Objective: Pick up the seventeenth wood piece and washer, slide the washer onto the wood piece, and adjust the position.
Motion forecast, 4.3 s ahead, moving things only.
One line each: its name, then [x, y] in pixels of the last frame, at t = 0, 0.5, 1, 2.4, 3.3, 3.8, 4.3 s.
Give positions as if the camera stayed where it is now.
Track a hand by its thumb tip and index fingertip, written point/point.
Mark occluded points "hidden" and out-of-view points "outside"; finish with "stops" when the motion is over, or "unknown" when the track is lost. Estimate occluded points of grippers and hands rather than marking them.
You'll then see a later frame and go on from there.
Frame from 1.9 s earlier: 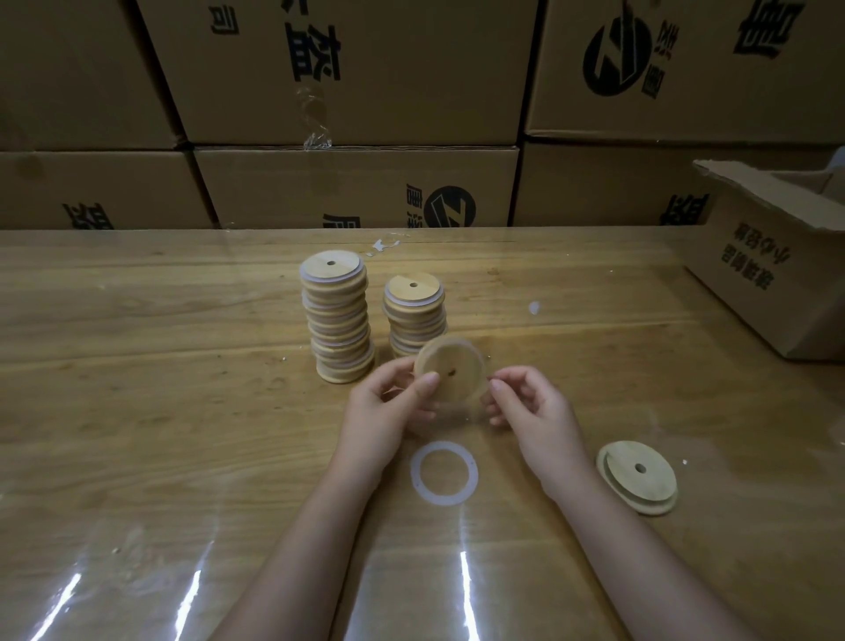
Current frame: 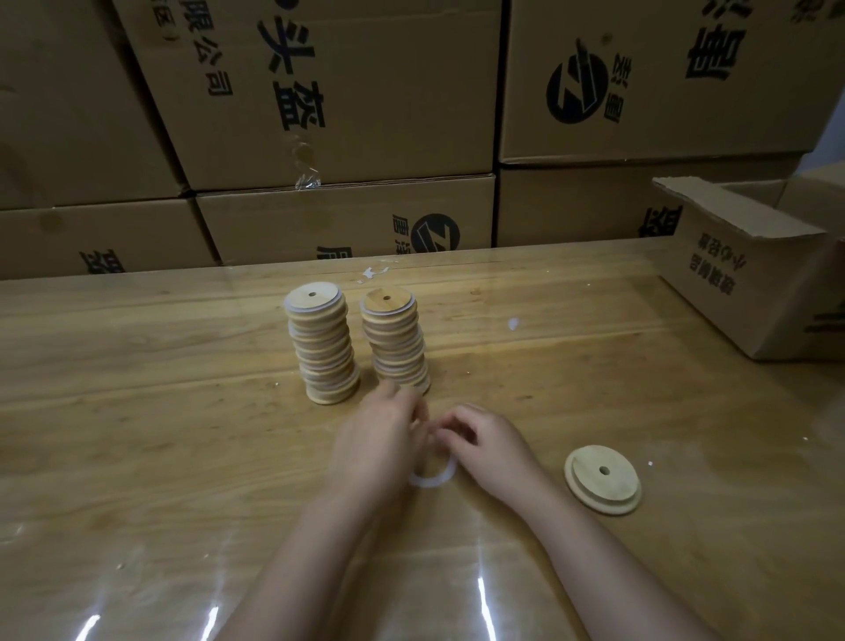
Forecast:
translucent white ring washer: [430, 463] [437, 459] [443, 455] [440, 419] [440, 418] [437, 412] [431, 410]
pale round wooden lid: [603, 477] [610, 479] [454, 373] [439, 413] [439, 413] [436, 406] [430, 406]
left hand: [433, 417]/[422, 414] [621, 490]/[577, 445] [457, 376]/[444, 354] [422, 401]/[423, 407] [419, 400]/[419, 406] [417, 396]/[431, 386] [407, 396]/[418, 391]

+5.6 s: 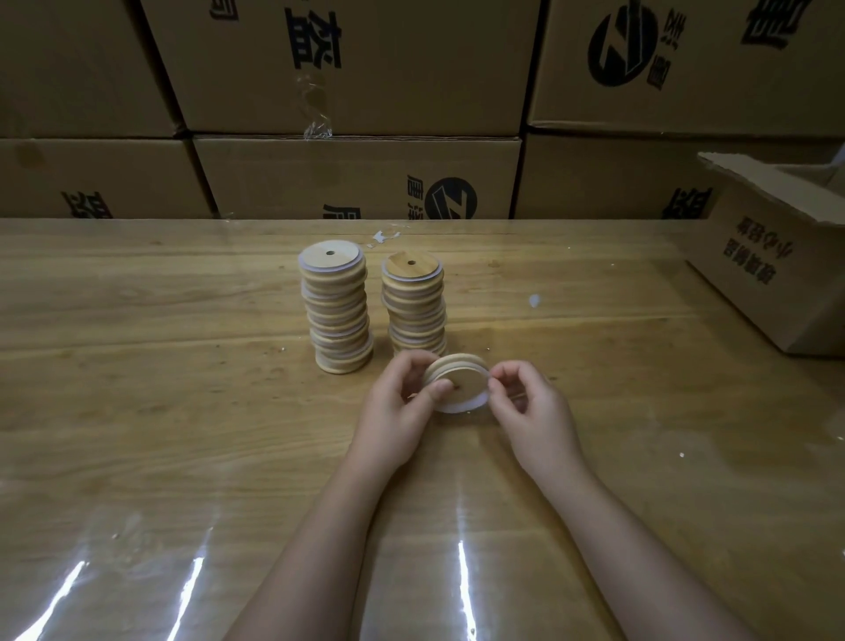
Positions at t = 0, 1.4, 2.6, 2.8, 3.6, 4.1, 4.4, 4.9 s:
translucent white ring washer: [459, 389] [455, 390] [448, 380] [447, 377] [452, 375] [453, 380] [439, 383] [446, 389]
pale round wooden lid: [456, 381] [453, 386] [448, 378] [447, 376] [452, 375] [453, 380] [439, 383] [446, 389]
left hand: [448, 382]/[445, 366] [457, 394]/[455, 367] [445, 382]/[442, 360] [444, 381]/[440, 357] [452, 395]/[445, 374] [442, 378]/[437, 348] [419, 355]/[421, 357] [410, 349]/[434, 377]
right hand: [488, 386]/[488, 381] [486, 389]/[487, 384] [479, 391]/[483, 385] [477, 391]/[482, 389] [482, 385]/[487, 382] [487, 381]/[496, 370] [463, 391]/[462, 364] [468, 385]/[468, 384]

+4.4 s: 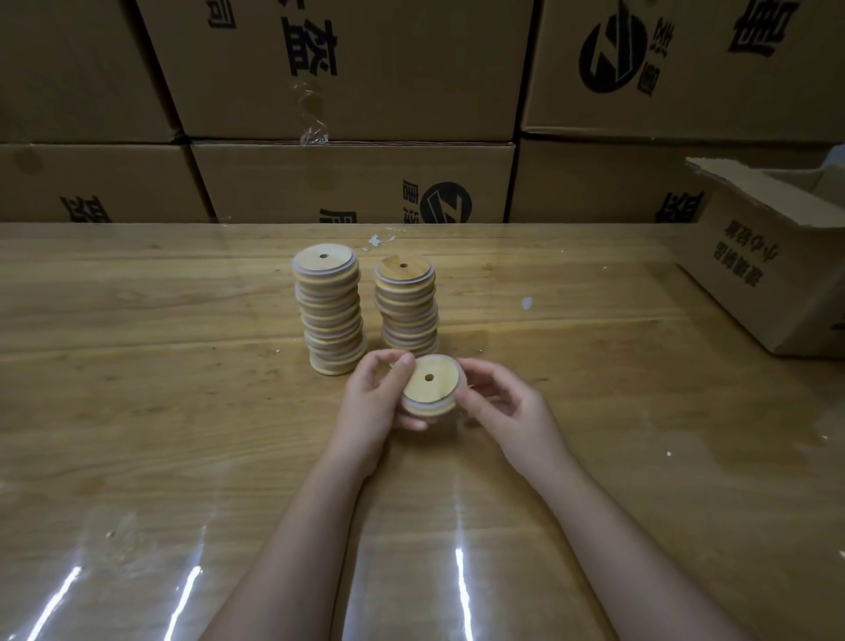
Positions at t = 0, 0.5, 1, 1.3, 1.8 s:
translucent white ring washer: [430, 383] [437, 389] [472, 362] [433, 233] [405, 260]
pale round wooden lid: [430, 383] [437, 389] [472, 362] [433, 233] [405, 260]
left hand: [411, 356]/[413, 359] [402, 350]/[426, 378] [417, 362]/[427, 375] [428, 367]/[437, 382] [443, 376]/[447, 394]
right hand: [454, 391]/[453, 364] [459, 385]/[459, 384] [488, 369]/[493, 347] [456, 237]/[461, 222] [433, 233]/[437, 229]

